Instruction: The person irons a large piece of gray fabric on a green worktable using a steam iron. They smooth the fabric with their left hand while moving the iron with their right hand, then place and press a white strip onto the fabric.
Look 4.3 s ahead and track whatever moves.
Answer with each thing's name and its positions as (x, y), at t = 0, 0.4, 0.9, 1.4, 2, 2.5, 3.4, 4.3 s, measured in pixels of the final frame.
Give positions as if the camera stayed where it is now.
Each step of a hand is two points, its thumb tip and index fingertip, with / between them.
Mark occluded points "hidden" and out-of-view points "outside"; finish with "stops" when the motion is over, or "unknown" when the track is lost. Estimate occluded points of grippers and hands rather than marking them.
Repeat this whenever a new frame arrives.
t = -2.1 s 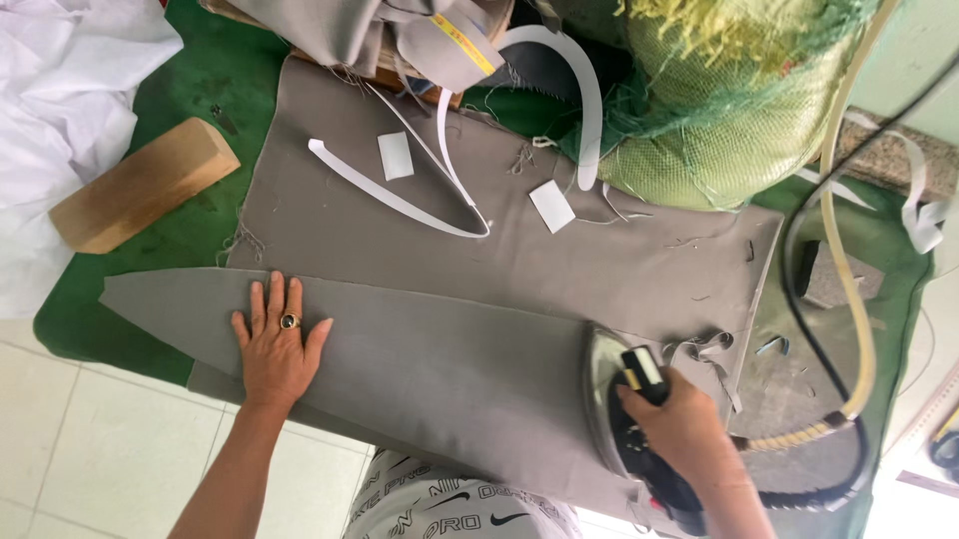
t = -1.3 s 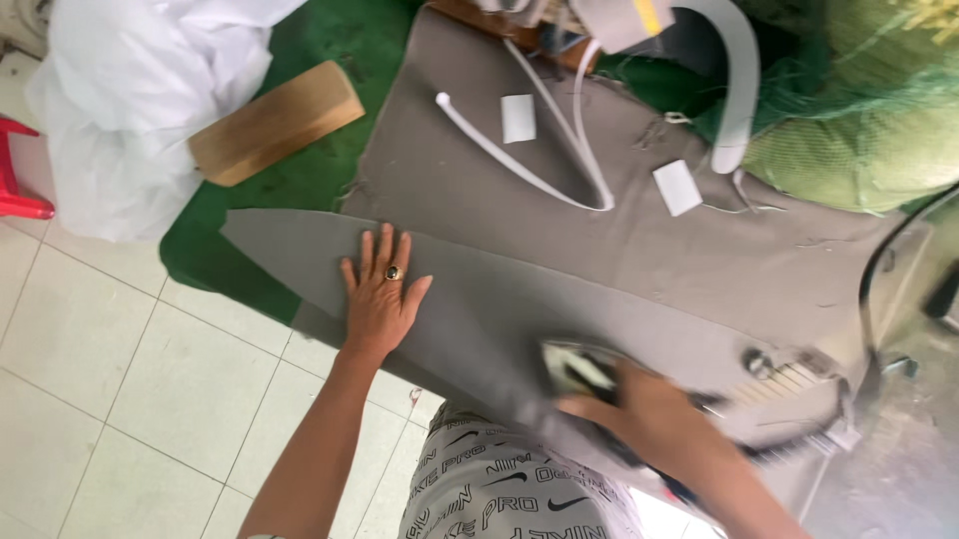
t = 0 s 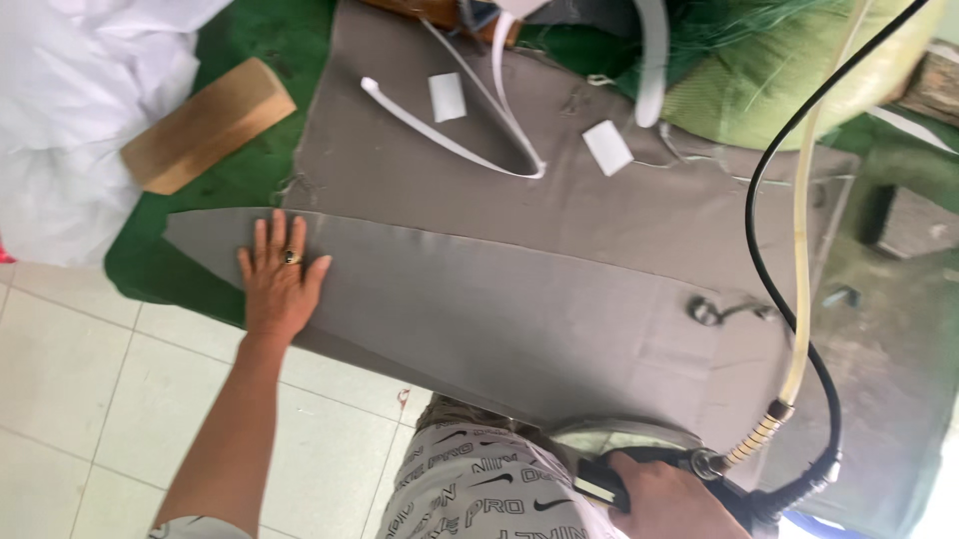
steam iron: (644, 467) (709, 480) (544, 352) (686, 401) (822, 504) (795, 449) (673, 346) (336, 232)
curled gray fabric scrap: (722, 311) (722, 311) (722, 311) (722, 311) (732, 311) (775, 302) stops
left hand: (324, 260)/(298, 220) (416, 294)/(399, 240) (476, 295)/(457, 243) (475, 297)/(453, 243) (698, 328)/(696, 306) (801, 209)/(775, 152) (534, 335)/(511, 283) (303, 257)/(274, 230)
right hand: (619, 509)/(615, 479) (672, 491)/(713, 467) (488, 342)/(526, 343) (667, 352)/(693, 368) (810, 486)/(843, 518) (782, 440)/(794, 479) (644, 321)/(683, 323) (269, 229)/(330, 217)

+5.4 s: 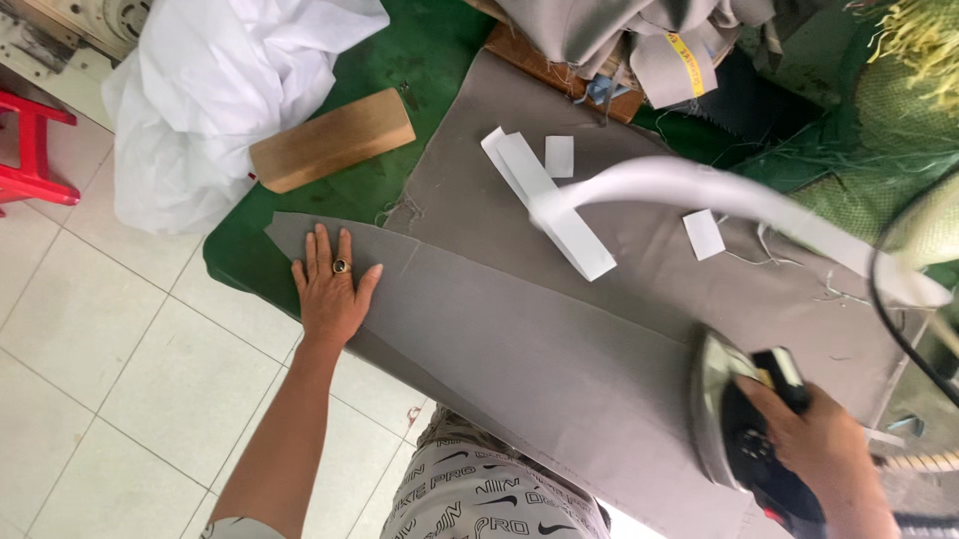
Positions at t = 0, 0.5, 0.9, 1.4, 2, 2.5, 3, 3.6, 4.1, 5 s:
steam iron: (752, 427) (715, 464) (490, 378) (424, 347) (612, 479) outside (689, 474) (717, 479) (752, 443) (719, 509)
left hand: (377, 269)/(343, 232) (378, 269)/(344, 231) (367, 289)/(352, 249) (340, 270)/(343, 239) (468, 317)/(455, 268) (556, 379)/(552, 315) (565, 387)/(562, 320) (563, 386)/(551, 317) (532, 377)/(513, 314) (579, 389)/(588, 334)
right hand: (747, 385)/(784, 425) (708, 440)/(737, 462) (423, 375)/(477, 383) (359, 356)/(404, 343) (571, 493)/(582, 476) outside/(687, 514) (647, 472)/(678, 470) (690, 483)/(706, 483) (698, 440)/(739, 452) (693, 484)/(722, 477)

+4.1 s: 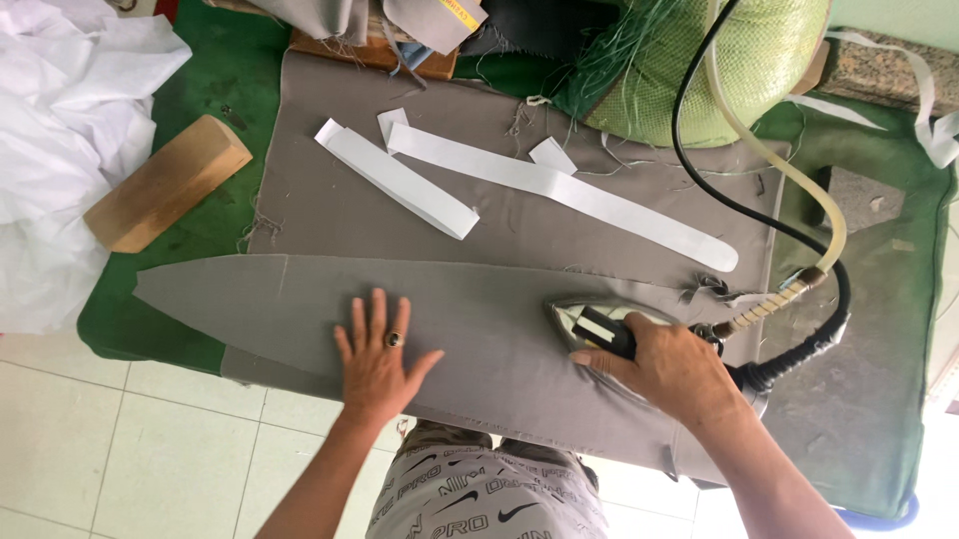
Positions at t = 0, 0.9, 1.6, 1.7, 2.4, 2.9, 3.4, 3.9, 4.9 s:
steam iron: (629, 344) (617, 416) (660, 365) (609, 336) (712, 349) (542, 351) (265, 287) (202, 309) (507, 416)
left hand: (438, 352)/(403, 299) (485, 349)/(470, 294) (544, 327)/(524, 267) (498, 314)/(475, 263) (400, 298)/(360, 258) (383, 296)/(340, 255) (225, 314)/(189, 288) (172, 319)/(147, 293) (377, 330)/(342, 286)
right hand: (575, 358)/(628, 357) (581, 400)/(620, 386) (622, 342)/(655, 346) (565, 324)/(603, 324) (698, 299)/(718, 329) (508, 334)/(549, 330) (195, 279)/(273, 264) (133, 342)/(197, 315) (446, 454)/(490, 423)

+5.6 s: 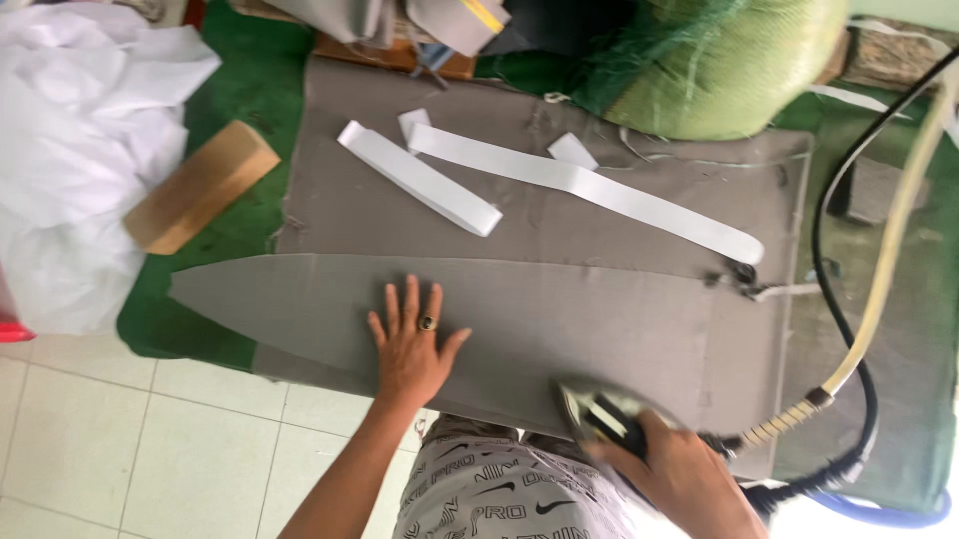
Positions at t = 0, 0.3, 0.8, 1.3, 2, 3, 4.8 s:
steam iron: (629, 437) (517, 347) (446, 294) (663, 330) (636, 332) (532, 389) outside
left hand: (466, 330)/(434, 283) (352, 319)/(315, 289) (282, 338)/(240, 321) (347, 336)/(297, 312) (501, 424)/(472, 366) (387, 380)/(344, 341) (681, 451)/(697, 453)
right hand: (591, 444)/(639, 450) (459, 352)/(505, 352) (384, 302)/(440, 296) (641, 288)/(674, 308) (609, 305)/(651, 327) (483, 429)/(526, 403) outside

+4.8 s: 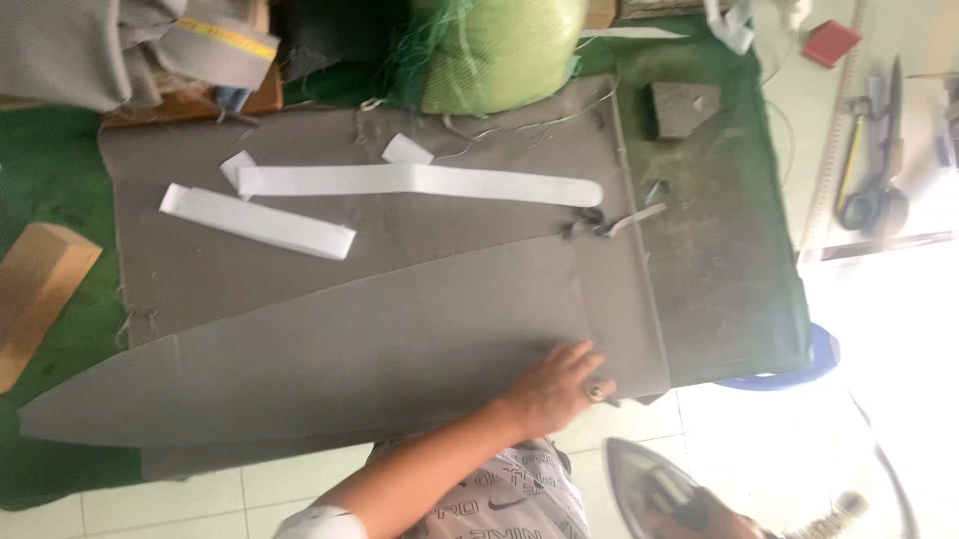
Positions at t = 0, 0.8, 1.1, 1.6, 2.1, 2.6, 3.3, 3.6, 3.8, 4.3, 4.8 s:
steam iron: (656, 494) (644, 385) (638, 438) (666, 492) (632, 390) (663, 493) (640, 425) (641, 495) (657, 498) (611, 394) (655, 504)
long tapered gray fabric piece: (360, 352) (345, 356) (342, 358) (345, 359) (337, 352) (338, 351) (337, 361) (332, 356) (328, 360) (332, 351) (333, 351)
left hand: (584, 392)/(599, 388) (471, 300)/(470, 298) (472, 301)/(471, 299) (560, 330)/(561, 331) (500, 296)/(501, 292) (528, 305)/(530, 302) (520, 304)/(522, 300) (526, 301)/(528, 299) (518, 299)/(520, 296) (513, 295)/(515, 290) (537, 306)/(537, 307)
right hand: (700, 490)/(681, 478) (648, 345)/(659, 390) (645, 429)/(654, 458) (669, 469)/(687, 502) (636, 362)/(648, 398) (671, 472)/(684, 520) (650, 421)/(653, 437) (649, 499)/(661, 514) (656, 486)/(680, 508) (611, 388)/(625, 414) (653, 494)/(670, 525)

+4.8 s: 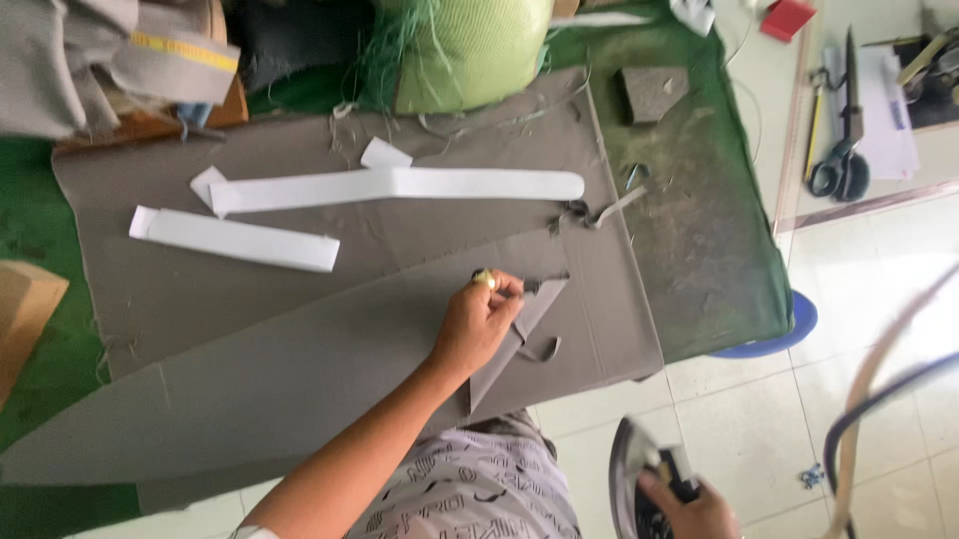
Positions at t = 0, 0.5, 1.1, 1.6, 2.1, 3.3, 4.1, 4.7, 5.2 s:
steam iron: (649, 487) (644, 341) (637, 494) (621, 357) (627, 485) hidden (642, 454) (764, 433) (434, 378)
long tapered gray fabric piece: (315, 374) (316, 383) (311, 387) (316, 375) (316, 375) (332, 367) (348, 376) (346, 366) (346, 366)
left hand: (516, 308)/(517, 308) (507, 303)/(506, 299) (517, 307)/(517, 306) (570, 239)/(576, 207) (588, 250)/(575, 219) (530, 348)/(519, 352) (671, 356)/(668, 362) (640, 425)/(658, 402) (259, 400)/(213, 380)
right hand: (646, 477)/(665, 505) (632, 326)/(664, 347) (633, 486)/(657, 511) (640, 327)/(643, 365) (639, 496)/(643, 498) unknown

